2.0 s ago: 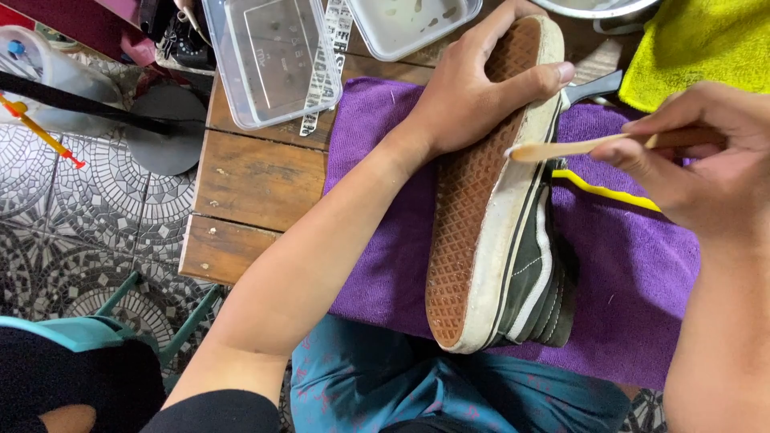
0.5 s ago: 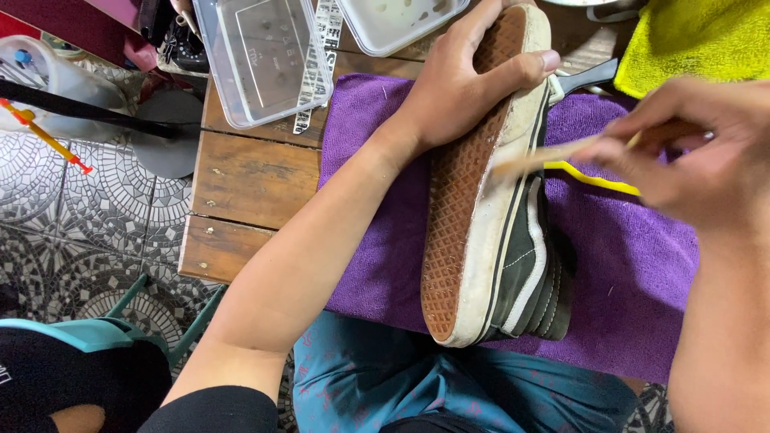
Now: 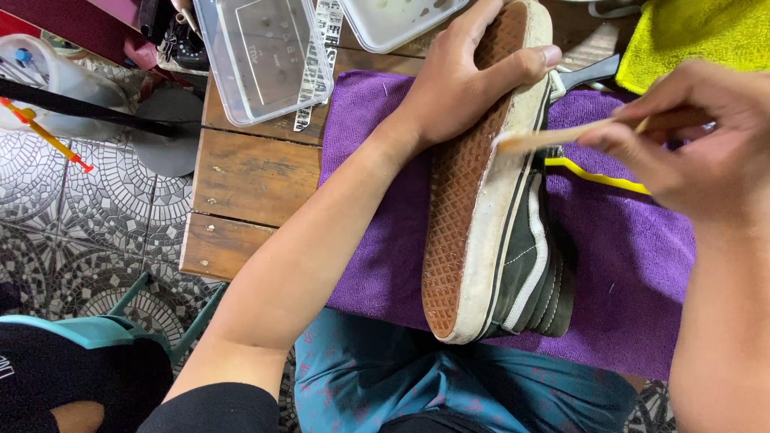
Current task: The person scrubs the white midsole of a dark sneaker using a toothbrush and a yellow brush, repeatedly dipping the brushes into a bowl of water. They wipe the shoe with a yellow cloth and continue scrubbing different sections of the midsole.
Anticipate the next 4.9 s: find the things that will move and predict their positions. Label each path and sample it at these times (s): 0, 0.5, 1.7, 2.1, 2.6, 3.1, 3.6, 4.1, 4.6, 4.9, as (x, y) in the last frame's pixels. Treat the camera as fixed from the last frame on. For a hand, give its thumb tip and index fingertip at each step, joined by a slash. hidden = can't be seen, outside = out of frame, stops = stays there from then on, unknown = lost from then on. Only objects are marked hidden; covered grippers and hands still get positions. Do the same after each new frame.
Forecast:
wooden toothbrush: (599, 129) (575, 182) (544, 280) (550, 259) (562, 263) (593, 235) (648, 167) (740, 232) (669, 259) (669, 259)
yellow brush: (605, 179) (605, 179) (605, 179) (605, 179) (605, 179) (605, 179) (605, 179) (605, 179) (627, 194) (736, 114)
left hand: (550, 55)/(515, 50) (552, 55)/(530, 37) (552, 53)/(525, 51) (553, 56)/(532, 39) (551, 54)/(527, 41) (551, 55)/(539, 26) (555, 56)/(538, 38) (551, 55)/(534, 35) (551, 54)/(530, 36) (551, 55)/(537, 29)
right hand: (578, 122)/(627, 122) (554, 174)/(594, 154) (525, 296)/(551, 273) (529, 267)/(559, 247) (525, 276)/(554, 252) (539, 237)/(563, 223) (578, 152)/(627, 142) (692, 217)/(724, 225) (626, 197)/(644, 187) outside

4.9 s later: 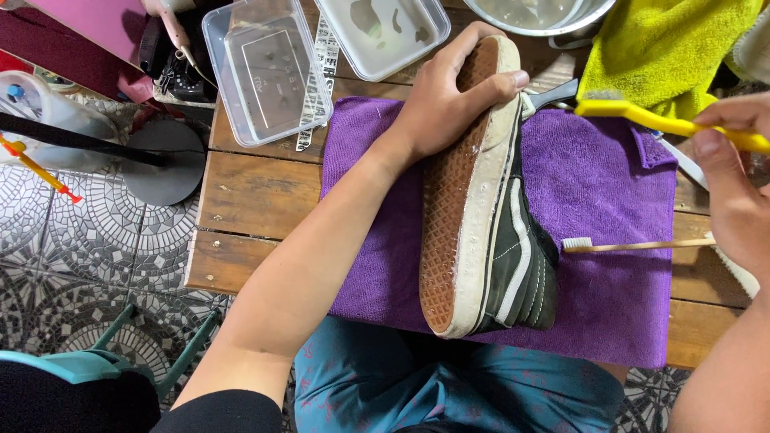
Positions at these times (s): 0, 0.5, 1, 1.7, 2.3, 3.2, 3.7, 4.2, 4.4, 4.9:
yellow brush: (674, 125) (539, 130) (537, 108) (504, 194) (507, 191) (498, 209) (505, 181) (539, 120) (511, 171) (522, 177)
right hand: (709, 126)/(706, 119) (562, 51)/(615, 111) (547, 40)/(599, 87) (505, 144)/(528, 177) (497, 136)/(527, 164) (482, 155)/(513, 184) (506, 117)/(548, 153) (535, 49)/(607, 90) (500, 114)/(547, 146) (486, 225)/(558, 195)

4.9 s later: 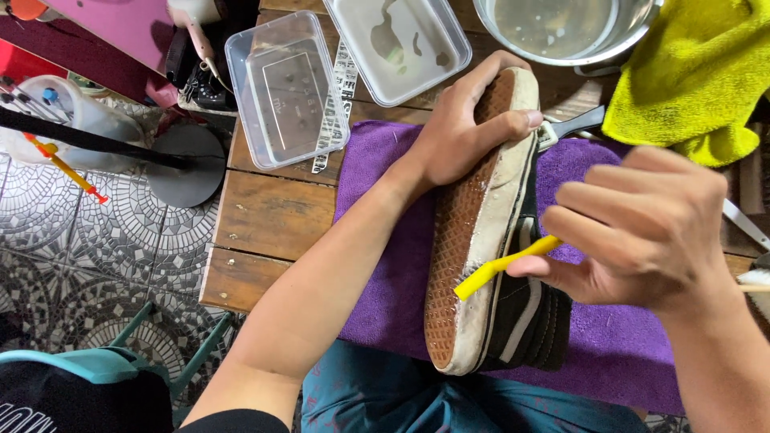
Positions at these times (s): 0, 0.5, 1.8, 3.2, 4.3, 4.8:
yellow brush: (544, 245) (577, 209) (572, 214) (558, 220) (552, 214) (545, 234)
right hand: (503, 274)/(581, 243) (542, 232)/(589, 205) (522, 241)/(591, 220) (514, 250)/(572, 229) (512, 238)/(565, 213) (505, 267)/(561, 239)

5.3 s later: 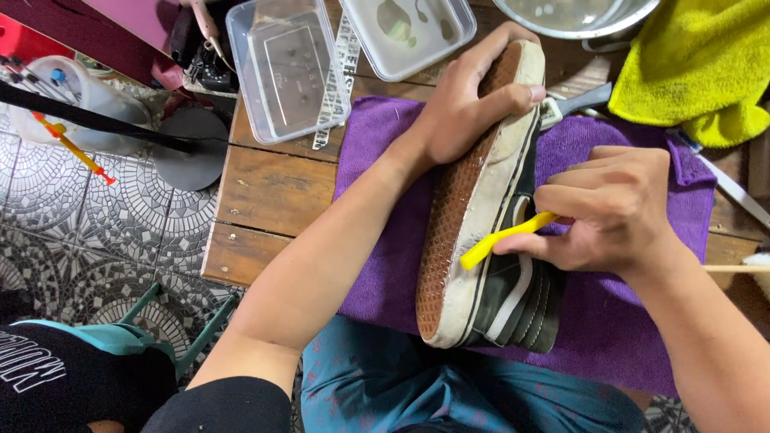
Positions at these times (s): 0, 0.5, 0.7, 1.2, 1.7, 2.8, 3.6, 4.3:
yellow brush: (543, 219) (541, 212) (572, 159) (574, 149) (567, 157) (570, 157) (560, 183) (517, 276)
right hand: (487, 255)/(560, 221) (494, 249)/(554, 218) (529, 180)/(593, 171) (529, 164)/(599, 163) (526, 174)/(579, 159) (524, 172)/(600, 169) (500, 200)/(588, 194) (469, 313)/(556, 275)

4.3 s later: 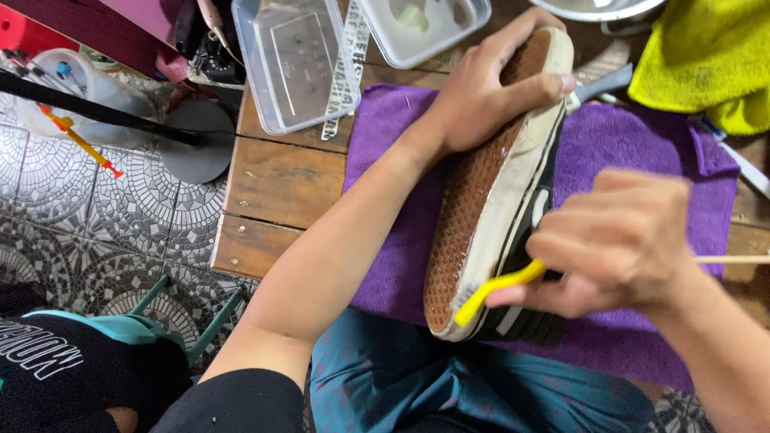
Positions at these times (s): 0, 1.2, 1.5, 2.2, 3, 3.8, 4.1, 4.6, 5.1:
yellow brush: (533, 269) (549, 220) (558, 213) (529, 280) (533, 274) (540, 261) (548, 238) (541, 255) (553, 224)
right hand: (483, 307)/(574, 268) (493, 248)/(561, 217) (500, 238)/(573, 212) (479, 319)/(563, 276) (488, 306)/(572, 273) (492, 293)/(581, 263) (494, 267)/(563, 243) (485, 290)/(576, 255) (496, 256)/(584, 232)

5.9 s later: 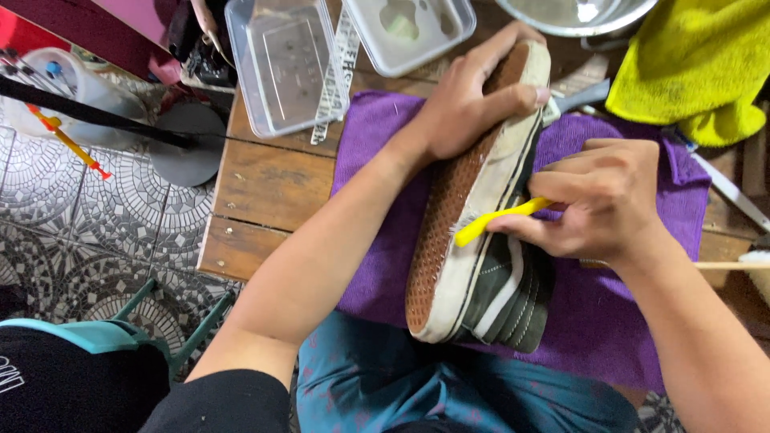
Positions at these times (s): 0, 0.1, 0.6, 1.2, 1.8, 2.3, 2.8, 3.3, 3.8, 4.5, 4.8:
yellow brush: (537, 204) (572, 149) (576, 145) (564, 169) (579, 147) (580, 146) (562, 167) (545, 185) (552, 182) (657, 129) (695, 131)
right hand: (480, 228)/(569, 215) (525, 158)/(603, 166) (527, 153)/(605, 163) (521, 180)/(599, 188) (545, 145)/(584, 163) (537, 151)/(575, 153) (517, 178)/(577, 180) (491, 203)/(572, 197) (504, 200)/(586, 193) (619, 144)/(680, 156) (638, 106)/(675, 152)

